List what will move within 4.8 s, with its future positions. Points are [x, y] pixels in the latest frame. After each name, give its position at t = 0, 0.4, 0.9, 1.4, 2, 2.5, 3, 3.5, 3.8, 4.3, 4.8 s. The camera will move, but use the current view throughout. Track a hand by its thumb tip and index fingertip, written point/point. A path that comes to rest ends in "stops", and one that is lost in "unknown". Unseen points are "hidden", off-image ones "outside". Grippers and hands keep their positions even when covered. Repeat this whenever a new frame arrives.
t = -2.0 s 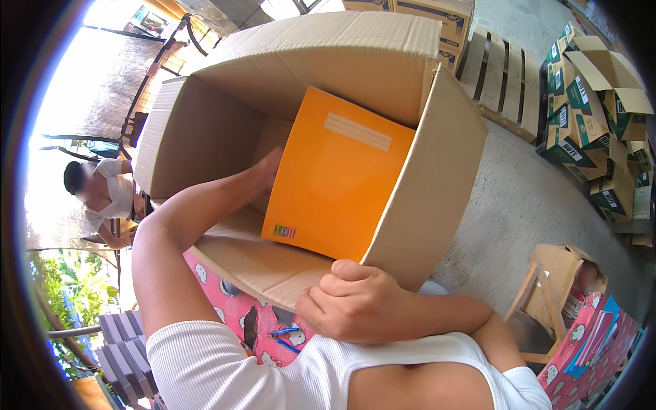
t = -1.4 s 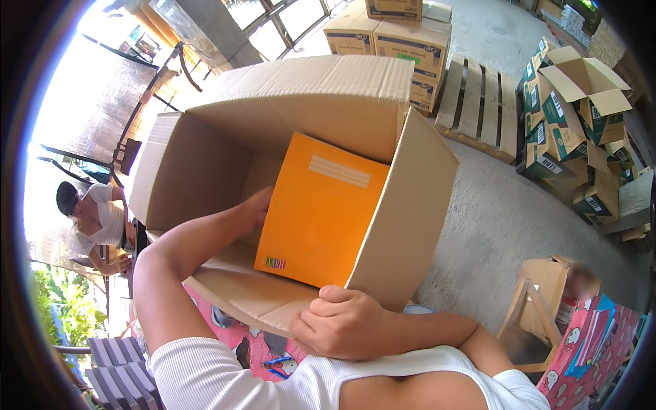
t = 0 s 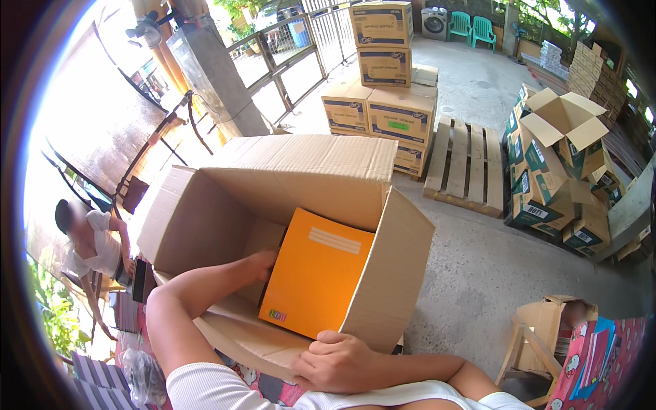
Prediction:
large open cardboard box: [282, 249] [283, 248] [282, 246] [286, 252] [276, 307] [231, 305] [236, 290] [249, 295] [270, 282] [312, 251] [311, 253]
notebook stack with orange top cover: [315, 274] [313, 272] [314, 271] [324, 274] [175, 275] [99, 323] [169, 337] stops
left hand: [291, 253]/[298, 257] [291, 256]/[301, 259] [291, 249]/[300, 254] [311, 247]/[317, 255] [112, 217]/[127, 203] [97, 337]/[92, 322] [160, 355]/[164, 349] [106, 258]/[101, 245] [288, 250]/[280, 247] [312, 265]/[316, 270] [318, 267]/[317, 267]
right hand: [296, 373]/[307, 366] [297, 371]/[309, 366] [294, 373]/[306, 366] [298, 373]/[308, 364] [306, 371]/[316, 360] [309, 368]/[316, 347] [317, 378]/[333, 351] [304, 373]/[315, 356] [296, 377]/[307, 369] [296, 365]/[307, 362] [296, 366]/[308, 364]

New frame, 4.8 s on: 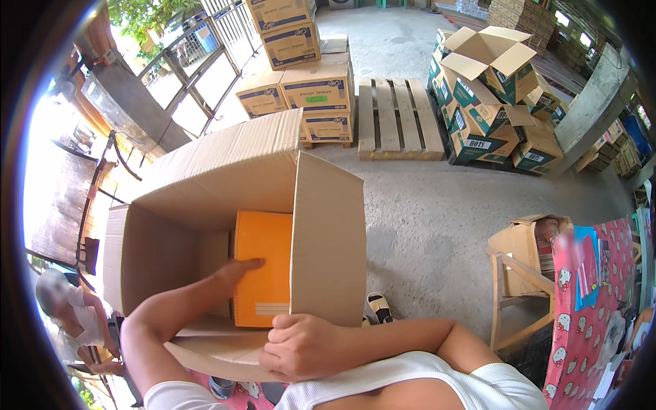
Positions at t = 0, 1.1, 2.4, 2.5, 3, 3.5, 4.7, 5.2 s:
large open cardboard box: [241, 246] [378, 62] [474, 28] [476, 26] [510, 32] [518, 50] [474, 37] [511, 45]
thick stack of multicolored unbound notebooks: [266, 270] hidden outside outside outside outside [383, 2] outside
right hand: [270, 364]/[279, 359] [455, 82]/[463, 72] [492, 52]/[492, 51] [495, 52]/[496, 50] [531, 40]/[535, 41] [533, 73]/[539, 75] [503, 69]/[506, 62] [497, 50]/[512, 54]

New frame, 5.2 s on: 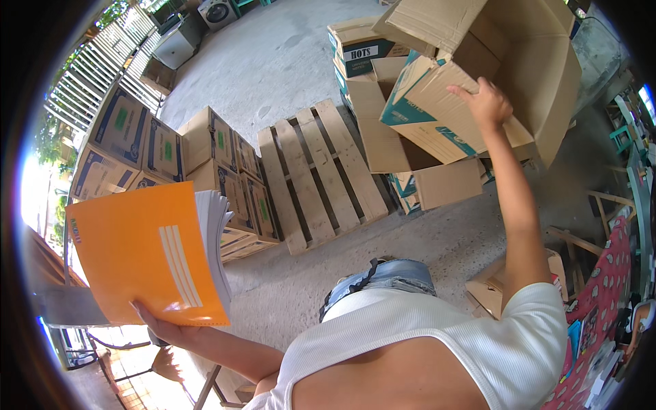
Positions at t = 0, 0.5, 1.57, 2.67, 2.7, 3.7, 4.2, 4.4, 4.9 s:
large open cardboard box: [482, 77] [447, 70] [413, 56] hidden hidden hidden hidden hidden hidden
thick stack of multicolored unbound notebooks: [151, 256] [164, 247] [201, 283] outside hidden hidden outside outside outside
left hand: [134, 300]/[133, 286] [141, 289]/[140, 272] [181, 333]/[175, 314] unknown
right hand: [448, 90]/[480, 91] [408, 80]/[434, 69] [350, 167]/[344, 152] outside outside outside outside outside outside

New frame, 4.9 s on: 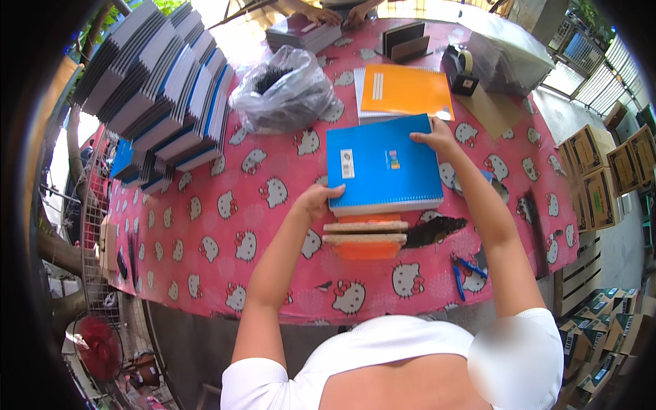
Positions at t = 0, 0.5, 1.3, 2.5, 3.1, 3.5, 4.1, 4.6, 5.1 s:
light blue notebook: [383, 160] [372, 161] [384, 155] [381, 160] [370, 145] [325, 155] [349, 222] [367, 229] [380, 260]
orange wooden notebook holder: [366, 238] [367, 240] [385, 260] stops
left hand: [345, 185]/[346, 184] [345, 241]/[340, 220] [371, 256]/[357, 228] [339, 206]/[300, 194] [321, 158]/[312, 152] [287, 170]/[274, 167] [278, 234]/[261, 226] [378, 260]/[308, 243] [439, 254]/[435, 241]
right hand: [410, 135]/[422, 123] [330, 208]/[320, 202] [345, 186]/[329, 182] [346, 191]/[329, 181] [418, 146]/[425, 117] [412, 185]/[406, 156] [430, 216]/[438, 182] [423, 258]/[419, 249] [509, 207]/[511, 200]

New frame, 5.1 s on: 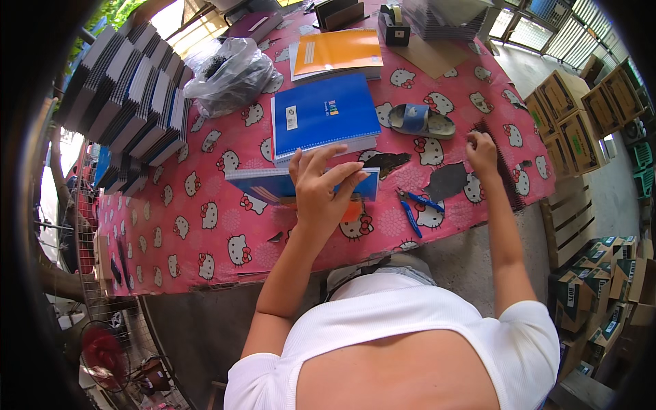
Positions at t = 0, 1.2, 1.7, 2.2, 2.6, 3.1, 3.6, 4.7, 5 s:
light blue notebook: [302, 184] [300, 208] [286, 191] [298, 193] [291, 194] [292, 199] [289, 199] [305, 192] [297, 193]
blue and gray slide sandal: [421, 121] [421, 121] [421, 121] [421, 121] [423, 119] [439, 113] [408, 145] [298, 152] [278, 138]
black spiral binding coil: [492, 159] [388, 219] [384, 187] [408, 184] [396, 194] [389, 193] [373, 190] [328, 176] [310, 180]
left hand: [363, 173]/[355, 160] [359, 226]/[358, 215] [356, 190]/[344, 174] [353, 189]/[348, 175] [353, 195]/[345, 178] [348, 197]/[335, 189] [346, 189]/[324, 161] [284, 184]/[259, 178] [262, 186]/[232, 175]
right hand: [468, 143]/[469, 136] [393, 208]/[380, 210] [382, 192]/[380, 180] [374, 178]/[376, 171] [438, 133]/[444, 115] [417, 125]/[420, 110] [390, 163]/[379, 145] [334, 160]/[313, 143] [310, 151]/[286, 134]

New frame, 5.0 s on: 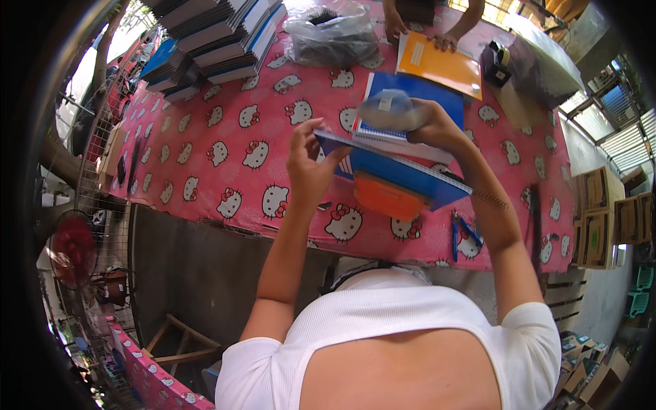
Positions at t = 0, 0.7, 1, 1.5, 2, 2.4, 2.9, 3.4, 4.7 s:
light blue notebook: [393, 172] [399, 173] [384, 138] [396, 171] [390, 159] [284, 162] [289, 163] stops
dark blue notebook: [418, 99] [418, 99] [418, 99] [418, 99] [418, 99] [418, 99] [414, 108] [437, 147] [425, 176]
blue and gray slide sandal: [393, 112] [492, 162] stops
blue-handled pliers: [461, 232] [461, 232] [453, 230] [447, 245] [442, 230] [463, 228] stops
black spiral binding coil: [415, 167] [414, 156] [452, 115] [447, 198] [434, 172] [251, 159] [258, 160] stops
left hand: [349, 148]/[325, 122] [339, 138]/[339, 126] [284, 138]/[258, 125] [415, 228]/[415, 220] [378, 184]/[373, 181] [240, 187]/[239, 194] [394, 198]/[392, 174] [366, 143]/[349, 134] [452, 183]/[449, 172]
right hand: [406, 139]/[389, 111] [499, 182]/[511, 169] [441, 235]/[464, 217] [434, 259]/[450, 233] [445, 233]/[440, 223] [437, 155]/[441, 136] [393, 136]/[386, 125] [476, 167]/[499, 150] [472, 218]/[473, 194]

